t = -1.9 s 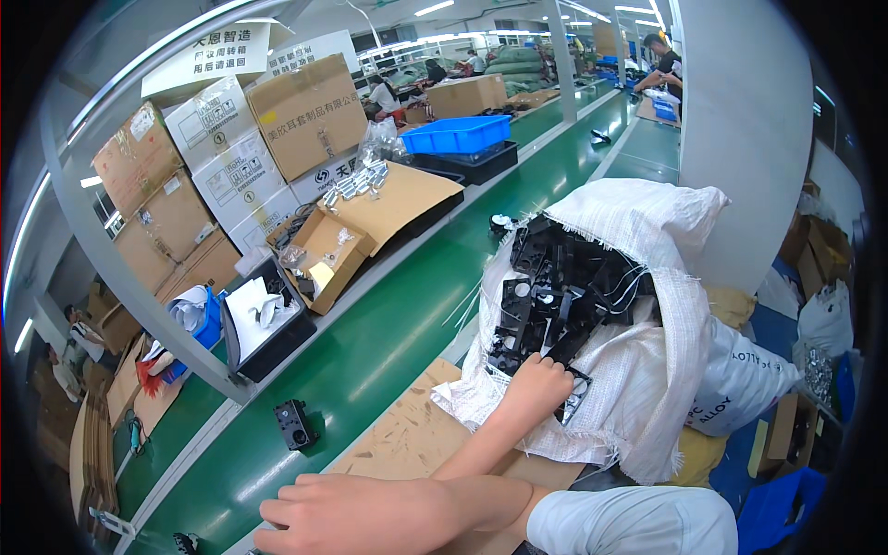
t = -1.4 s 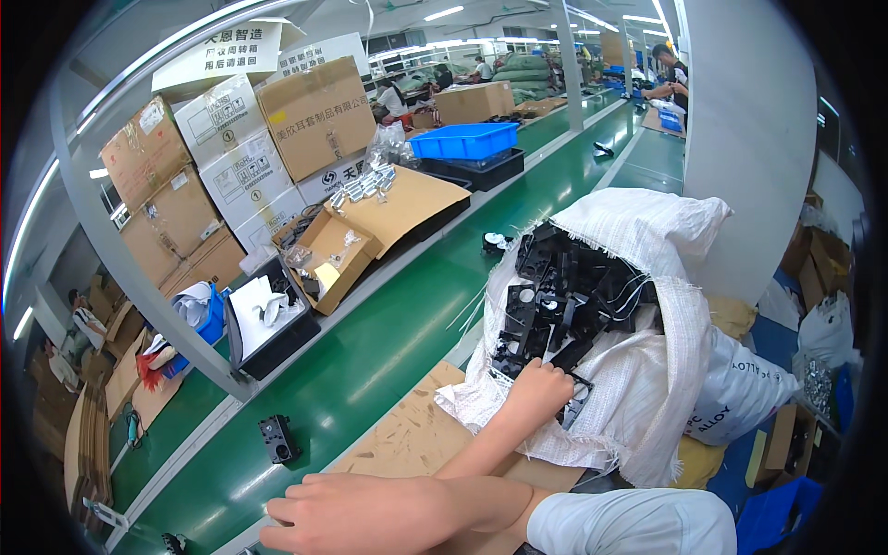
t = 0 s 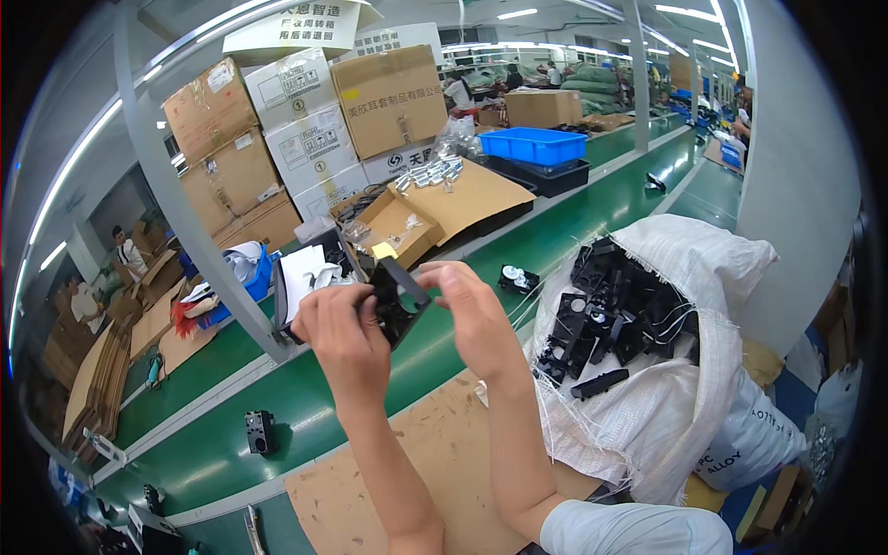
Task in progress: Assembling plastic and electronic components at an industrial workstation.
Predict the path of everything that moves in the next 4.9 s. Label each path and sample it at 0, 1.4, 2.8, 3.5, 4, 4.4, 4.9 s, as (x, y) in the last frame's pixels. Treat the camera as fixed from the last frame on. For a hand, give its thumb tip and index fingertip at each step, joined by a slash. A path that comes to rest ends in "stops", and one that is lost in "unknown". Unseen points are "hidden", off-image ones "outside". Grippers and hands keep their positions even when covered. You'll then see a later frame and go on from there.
black plastic housing cover: (397, 300) (506, 292) (460, 286) (482, 268) (481, 271) (445, 304) (433, 316)
black base with white gears: (518, 280) (518, 280) (425, 333) (383, 294) (343, 309) (354, 320) (394, 321)
left hand: (368, 298)/(364, 291) (430, 321)/(418, 297) (415, 333)/(413, 328) (352, 286)/(353, 289) (301, 301)/(319, 298) (314, 293)/(333, 290) (355, 282)/(376, 294)
right hand: (438, 278)/(421, 278) (540, 243)/(474, 241) (480, 251)/(465, 268) (512, 247)/(480, 232) (468, 310)/(470, 234) (473, 290)/(434, 283) (442, 278)/(431, 308)

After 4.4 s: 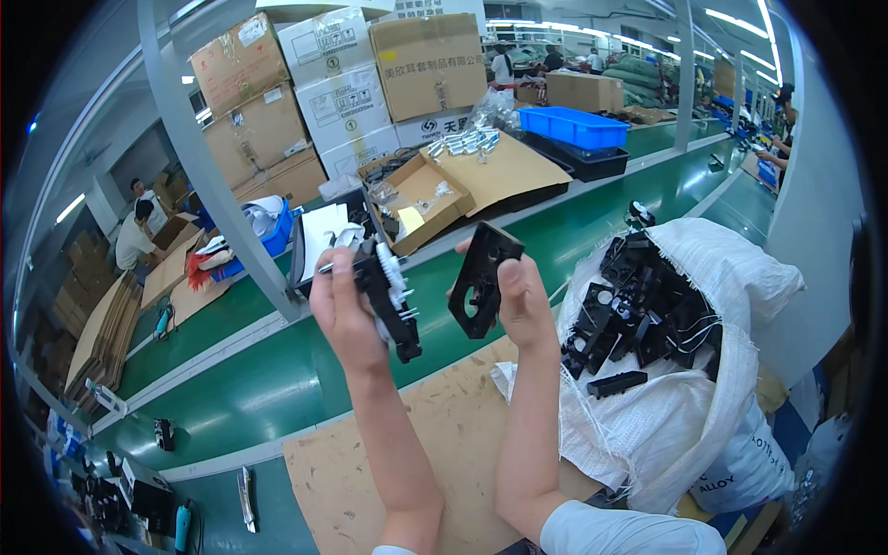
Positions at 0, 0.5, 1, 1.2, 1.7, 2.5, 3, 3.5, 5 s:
black plastic housing cover: (481, 280) (467, 292) (465, 293) (473, 294) (476, 293) (497, 257) (371, 339) (234, 425) (234, 425)
black base with white gears: (387, 296) (430, 296) (431, 297) (443, 296) (456, 285) (477, 267) (358, 349) (241, 428) (241, 428)
black plastic housing cover: (617, 383) (617, 383) (617, 383) (617, 383) (617, 383) (617, 383) (617, 383) (628, 379) (464, 251)
left hand: (336, 253)/(357, 251) (383, 244)/(404, 260) (386, 243)/(407, 262) (398, 244)/(417, 263) unknown
right hand: (513, 268)/(467, 254) (480, 250)/(461, 281) (475, 250)/(459, 281) (481, 247)/(458, 281) (489, 245)/(453, 279) (468, 250)/(512, 209) (476, 242)/(466, 235) (341, 381)/(343, 361) (465, 250)/(461, 228)

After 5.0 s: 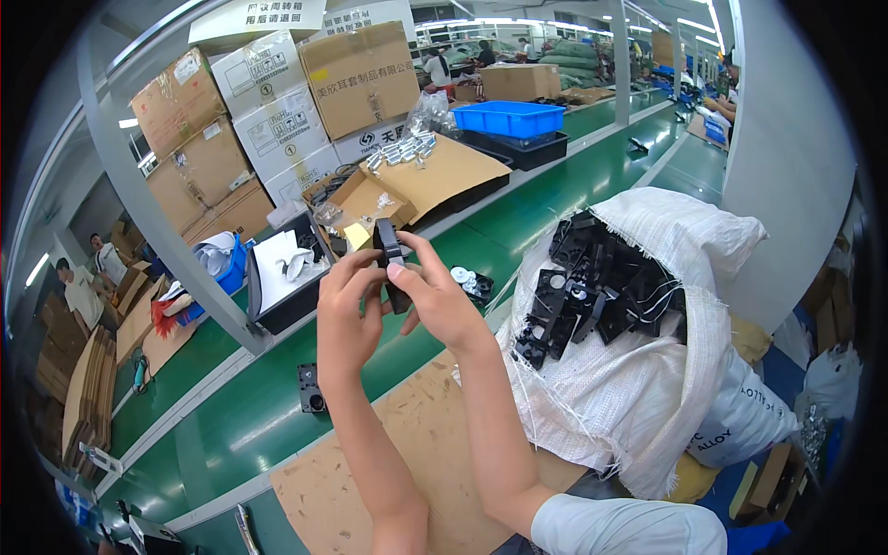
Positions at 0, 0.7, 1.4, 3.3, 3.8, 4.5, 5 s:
black plastic housing cover: (393, 264) (392, 239) (402, 247) (361, 292) (357, 297) (378, 285) (377, 293)
black base with white gears: (472, 286) (434, 308) (411, 321) (338, 308) (347, 302) (357, 301) (361, 292)
left hand: (374, 292)/(379, 276) (432, 319)/(429, 301) (402, 331)/(399, 321) (289, 271)/(315, 275) (308, 265)/(331, 274) (311, 265)/(330, 269) (323, 264)/(340, 268)
right hand: (394, 263)/(391, 241) (388, 265)/(409, 222) (405, 267)/(423, 220) (382, 275)/(371, 228) (386, 268)/(370, 230) stops

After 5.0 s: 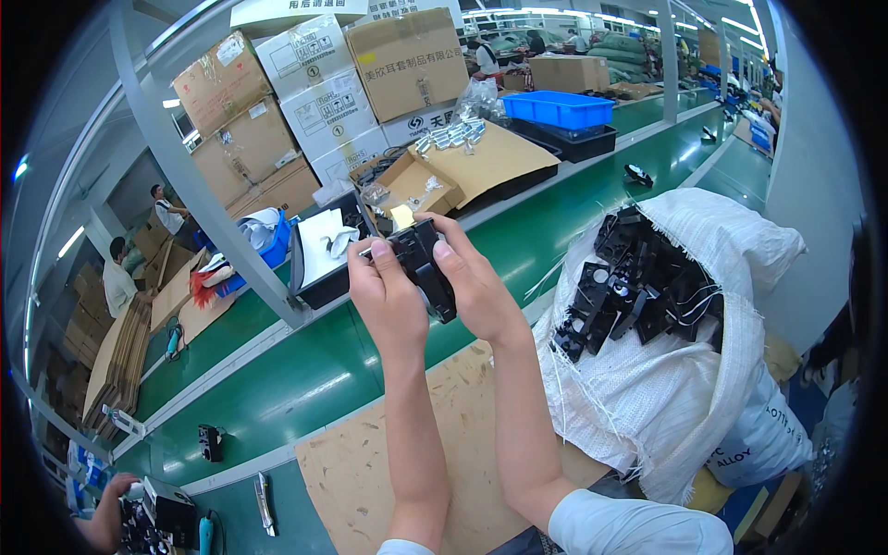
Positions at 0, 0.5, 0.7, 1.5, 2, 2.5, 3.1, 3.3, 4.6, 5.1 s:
black plastic housing cover: (434, 268) (468, 239) (442, 239) (344, 361) stops
black base with white gears: (415, 268) (454, 239) (432, 244) (297, 395) stops
black plastic housing cover: (599, 329) (599, 329) (599, 329) (599, 329) (547, 269) (426, 214) (451, 215) (439, 230) (455, 235) (510, 248)
left hand: (374, 240)/(391, 246) (442, 249)/(393, 217) (437, 251)/(422, 235) (581, 348)/(590, 328) (531, 283)/(525, 281) (412, 281)/(399, 264) (455, 287)/(452, 273) (443, 266)/(424, 256) (449, 296)/(441, 278) (479, 287)/(472, 276)
right hand: (444, 241)/(426, 216) (474, 223)/(452, 195) (453, 228)/(455, 195) (323, 355)/(319, 326) (356, 353)/(345, 314) (463, 263)/(445, 248) (483, 241)/(454, 250) (462, 264)/(446, 258) (449, 271)/(449, 214) (555, 231)/(505, 182)

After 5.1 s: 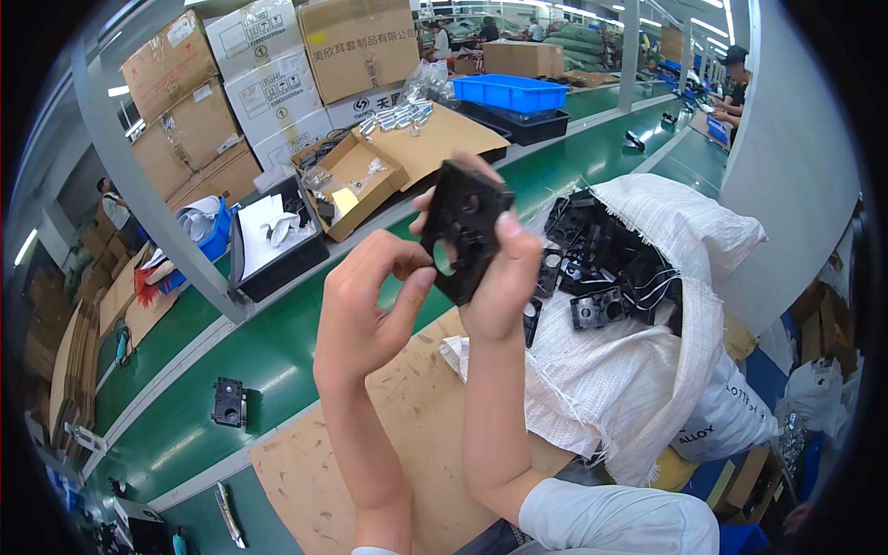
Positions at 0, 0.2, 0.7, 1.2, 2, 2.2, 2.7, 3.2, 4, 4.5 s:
black plastic housing cover: (463, 230) (506, 219) (592, 221) (570, 212) (442, 257) (442, 256) (449, 258) (457, 255) (469, 252) (478, 222)
black base with white gears: (581, 176) (581, 176) (581, 176) (428, 235) (403, 266) (407, 268) (418, 267) (432, 265) (453, 250) (459, 224)
left hand: (426, 273)/(418, 262) (413, 244)/(411, 239) (414, 267)/(409, 247) (396, 227)/(390, 229) (341, 208)/(362, 231) (346, 211)/(368, 232) (354, 210)/(372, 233) (369, 210)/(381, 234) (394, 214)/(394, 205) (457, 270)/(435, 200)
right hand: (511, 212)/(454, 159) (564, 207)/(499, 151) (618, 231)/(569, 171) (584, 211)/(538, 175) (453, 200)/(413, 195) (451, 198)/(414, 192) (454, 201)/(413, 199) (455, 201)/(420, 203) (456, 200)/(420, 195) (513, 193)/(467, 169)

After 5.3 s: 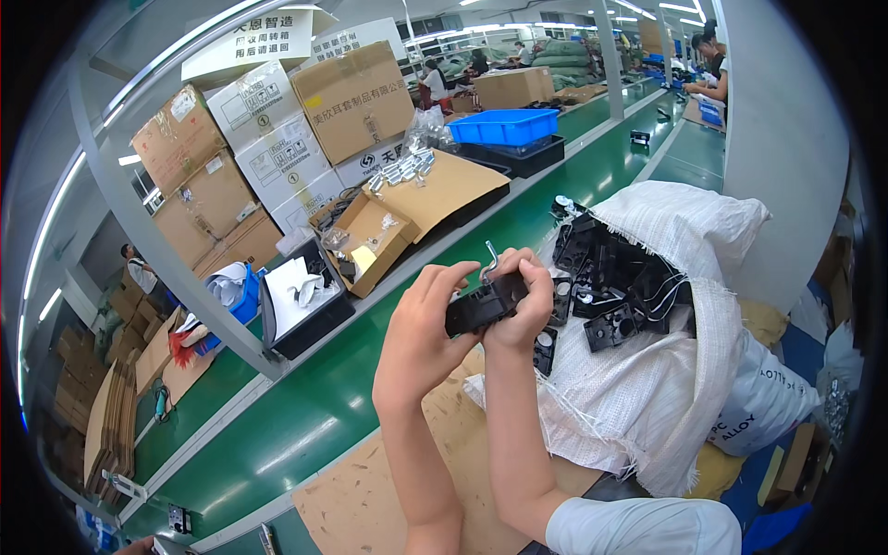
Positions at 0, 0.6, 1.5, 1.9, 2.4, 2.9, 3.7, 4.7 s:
black plastic housing cover: (486, 308) (413, 311) hidden hidden (370, 388) stops
black base with white gears: (483, 297) (404, 312) hidden hidden (375, 393) stops
black plastic housing cover: (544, 350) (544, 350) (544, 352) (539, 336) (453, 270) (385, 290) (393, 300) (378, 285)
left hand: (475, 328)/(475, 275) (423, 322)/(401, 303) (527, 379)/(541, 338) (526, 374)/(532, 328) (453, 307)/(422, 276) (390, 290)/(355, 266) (323, 286)/(355, 282) (311, 295)/(368, 287)
right hand: (528, 264)/(504, 278) (438, 269)/(434, 259) (346, 341)/(345, 340) (348, 349)/(349, 351) (382, 311)/(376, 308) (414, 309)/(393, 284) (391, 333)/(394, 287) (383, 314)/(414, 294)

